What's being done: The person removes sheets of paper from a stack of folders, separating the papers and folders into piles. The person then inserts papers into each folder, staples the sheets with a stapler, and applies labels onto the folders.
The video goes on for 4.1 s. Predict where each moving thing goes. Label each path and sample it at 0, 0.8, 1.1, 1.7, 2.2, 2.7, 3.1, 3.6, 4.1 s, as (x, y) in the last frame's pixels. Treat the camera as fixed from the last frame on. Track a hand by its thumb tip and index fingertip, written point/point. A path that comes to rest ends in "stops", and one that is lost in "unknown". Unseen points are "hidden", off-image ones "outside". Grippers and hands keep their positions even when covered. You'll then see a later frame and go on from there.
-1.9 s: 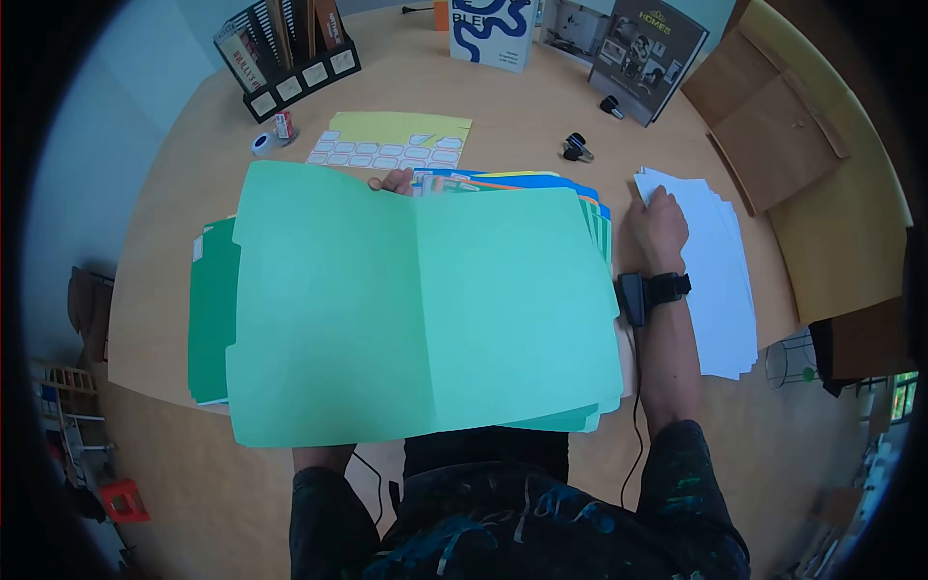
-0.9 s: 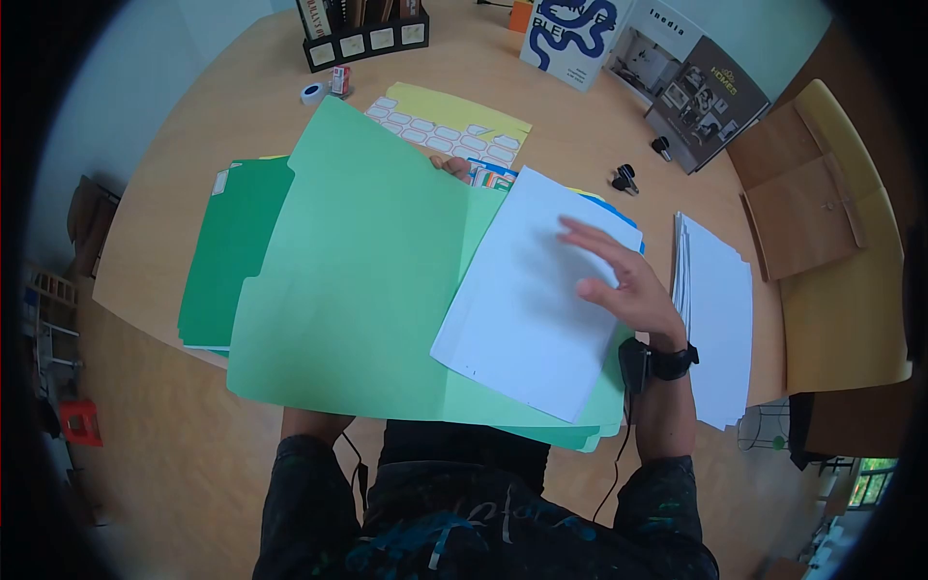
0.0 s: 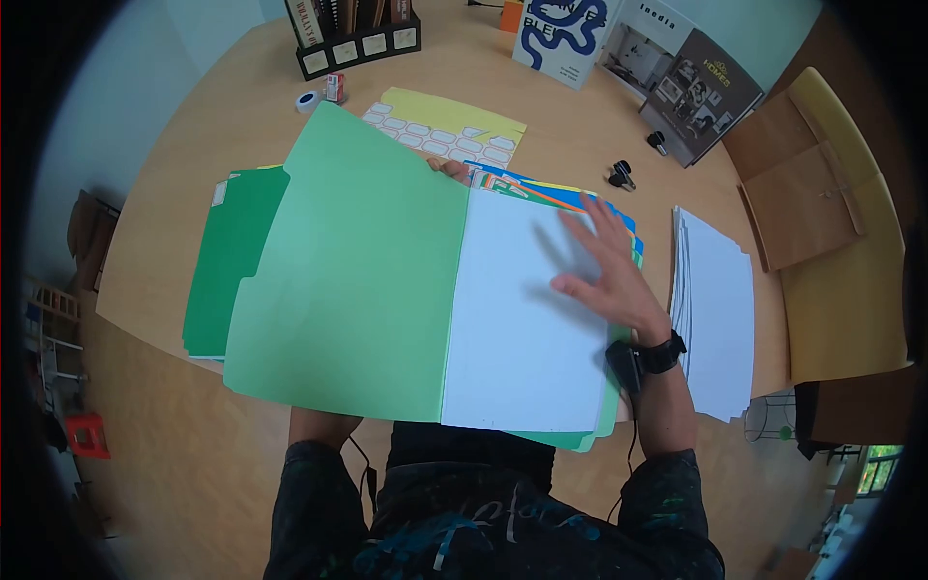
green file folder: (450, 299) (447, 304) (447, 303) (445, 304) (446, 299) (539, 308) (543, 316) (534, 310) (523, 316)
small black stapler: (621, 175) (553, 158) (537, 146) (630, 170) stops
left hand: (428, 187)/(444, 187) (434, 183)/(449, 183) (437, 177)/(450, 177) (464, 181)/(473, 181) (479, 175)/(480, 176) (500, 189)/(488, 173) (503, 212)/(497, 192) (496, 210)/(496, 195) (451, 157)/(480, 182)
right hand: (558, 281)/(569, 218) (540, 173)/(553, 155) (518, 166)/(534, 146) (616, 173)/(636, 159) (562, 308)/(560, 242) (574, 312)/(568, 256) (588, 306)/(585, 269) (522, 163)/(518, 149) (473, 195)/(489, 164)

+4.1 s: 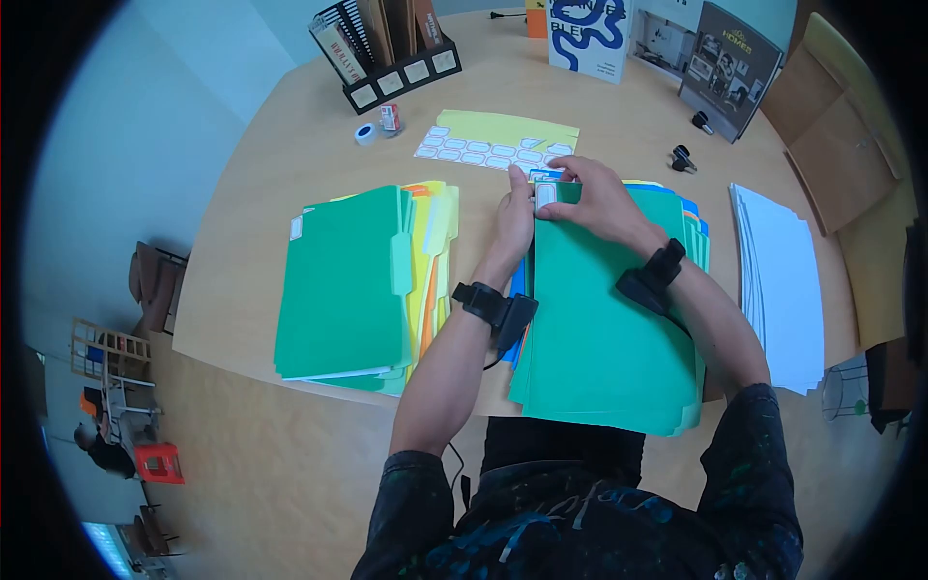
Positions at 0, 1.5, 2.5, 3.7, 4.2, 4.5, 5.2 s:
green file folder: (609, 307) (368, 204) (321, 299) stops
green file folder: hidden (611, 314) (607, 310) (598, 289) (541, 294) (544, 295) (525, 303)
white paper sheets: (780, 283) (780, 283) (780, 283) (780, 283) (790, 284) (789, 280) (606, 214)
left hand: (520, 168)/(549, 188) (259, 145)/(269, 135) (566, 219)/(544, 209) (511, 164)/(520, 161) (490, 174)/(495, 174) (479, 183)/(482, 183) (479, 181)/(486, 183)
right hand: (547, 201)/(555, 170) (691, 172)/(667, 187) (669, 194)/(663, 193) (680, 191)/(670, 203) (745, 209)/(759, 213) (752, 211)/(759, 221) (673, 263)/(667, 251)

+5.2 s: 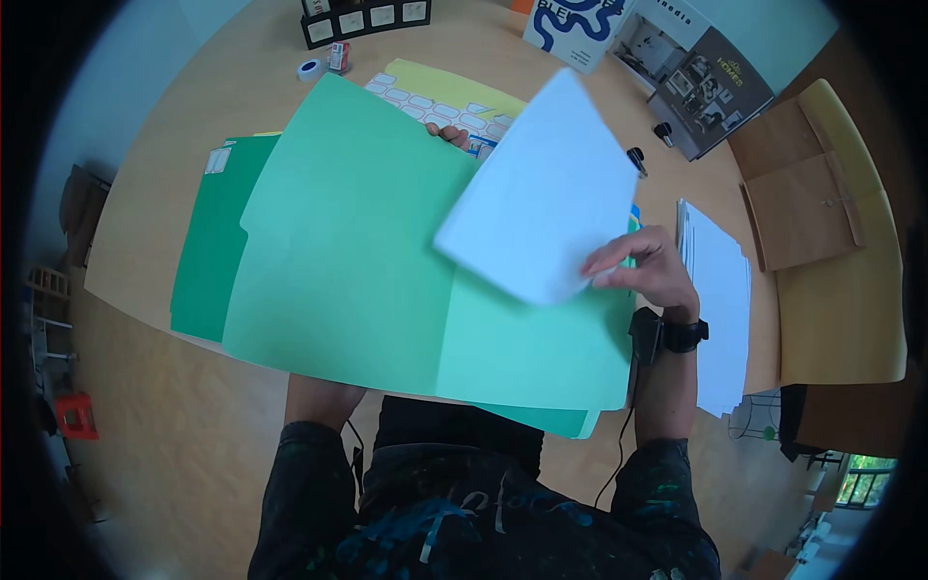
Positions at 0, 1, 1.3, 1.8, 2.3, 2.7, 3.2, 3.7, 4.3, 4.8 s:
white paper sheets: (544, 196) (515, 283) (531, 263) (533, 264) (527, 293) stops
small black stapler: (637, 159) (637, 159) (637, 159) (637, 159) (637, 159) (637, 159) (637, 159) (635, 157) (532, 121) (652, 165)
left hand: (412, 137)/(419, 140) (421, 132)/(428, 140) (411, 135)/(417, 142) (413, 138)/(418, 145) (403, 130)/(410, 137) (403, 135)/(413, 141) (396, 130)/(410, 134) (411, 126)/(423, 130) (413, 123)/(426, 129) (428, 118)/(448, 119)
right hand: (605, 263)/(601, 249) (561, 285)/(557, 228) (554, 283)/(568, 216) (554, 304)/(550, 235) (532, 313)/(567, 263) (531, 315)/(532, 238) (551, 270)/(559, 207) (621, 163)/(641, 153) (514, 143)/(531, 123) (630, 163)/(650, 162)

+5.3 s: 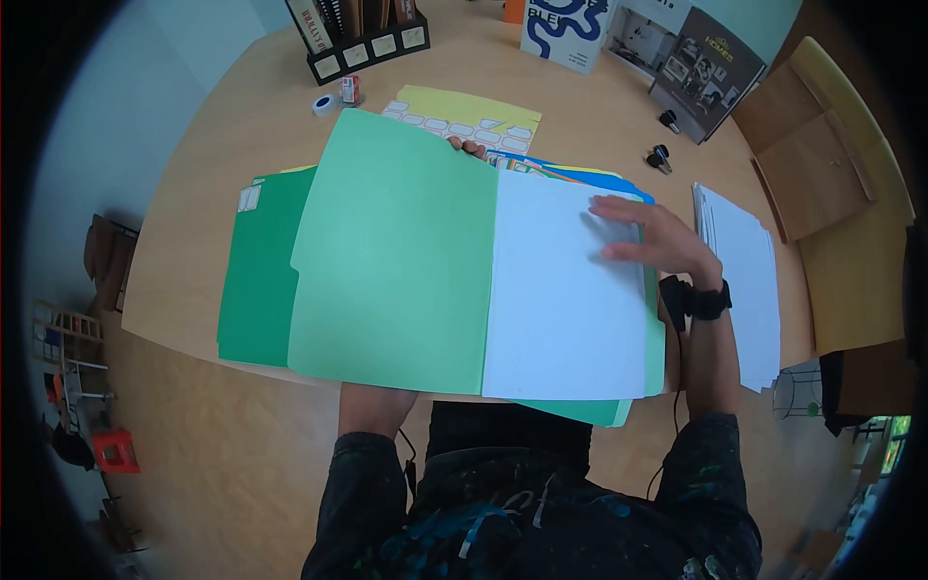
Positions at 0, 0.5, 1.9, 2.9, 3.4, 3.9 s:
green file folder: (486, 278) (596, 283) (567, 282) (363, 171) (350, 246) (350, 246)
left hand: (490, 134)/(503, 135) (528, 172)/(521, 153) (523, 178)/(517, 168) (227, 139)/(232, 129) (292, 158)/(281, 154) (532, 212)/(507, 168)
right hand: (609, 238)/(603, 208) (628, 257)/(622, 229) (534, 157)/(535, 148) (641, 178)/(636, 175) stops

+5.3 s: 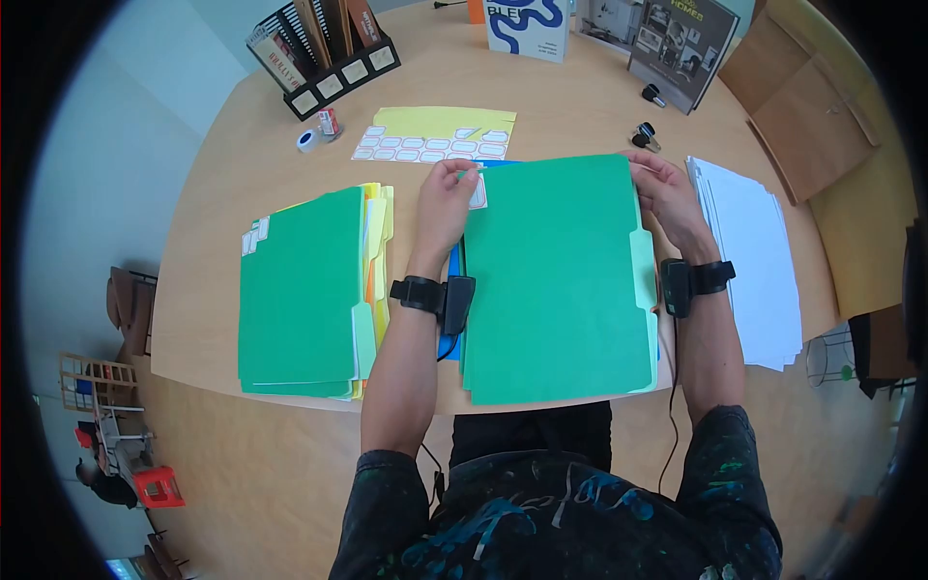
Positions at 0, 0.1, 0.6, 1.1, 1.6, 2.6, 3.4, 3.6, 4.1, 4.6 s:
green file folder: (558, 278) (559, 280) (565, 272) (478, 293) (486, 291) stops
white paper sheets: (753, 258) (753, 258) (753, 258) (757, 263) (708, 157) (556, 292) stops
small black stapler: (644, 136) (644, 136) (644, 136) (644, 136) (644, 136) (644, 136) (644, 135) (644, 134) (591, 124) (575, 116)
left hand: (476, 171)/(472, 166) (484, 175)/(482, 168) (481, 167)/(485, 167) (440, 163)/(448, 166) (401, 180)/(414, 180) (380, 193)/(398, 188) (404, 174)/(428, 169) (412, 169)/(437, 164) (408, 171)/(435, 164) (403, 175)/(432, 165)
right hand: (631, 164)/(619, 159) (629, 170)/(619, 160) (631, 178)/(625, 169) (709, 193)/(721, 203) (706, 156)/(709, 152) (569, 303)/(546, 220) (620, 162)/(631, 129) (640, 134)/(665, 116) (576, 144)/(584, 126) (557, 130)/(572, 115)

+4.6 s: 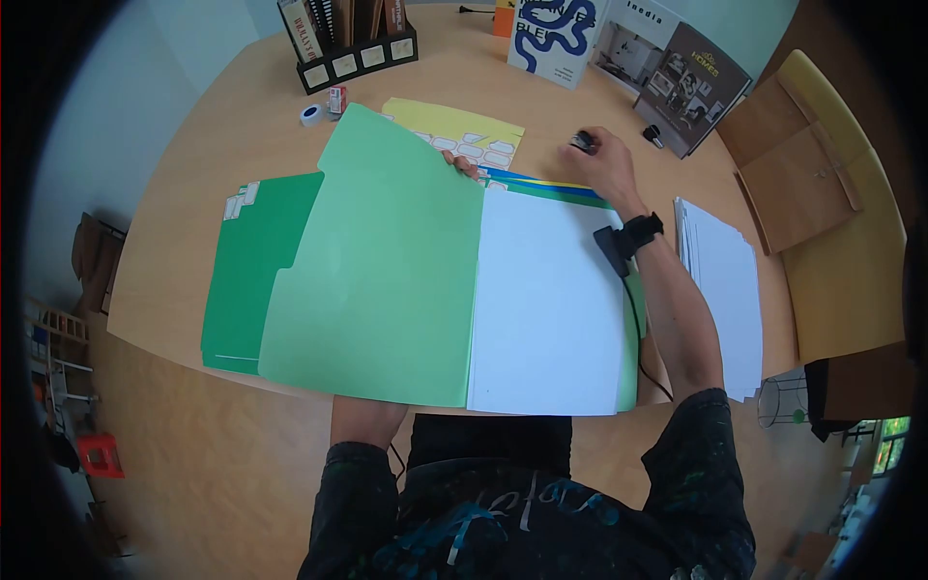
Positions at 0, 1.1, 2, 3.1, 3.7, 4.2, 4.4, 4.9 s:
green file folder: (471, 293) (469, 290) (553, 300) (547, 304) (555, 286) (487, 146) (333, 131) (281, 258)
small black stapler: (583, 142) (642, 174) stops
left hand: (413, 166)/(444, 162) (506, 120)/(508, 119) (514, 213)/(502, 192) (489, 166)/(499, 187) (518, 210)/(519, 197) (378, 79)/(381, 88) (243, 64)/(248, 68) (252, 191)/(237, 183)
right hand: (565, 152)/(580, 141) (589, 239)/(610, 237) (621, 204)/(620, 209) (503, 189)/(505, 167) (630, 171)/(621, 171) (639, 188)/(621, 193) (627, 196)/(617, 198) (612, 213)/(614, 208)

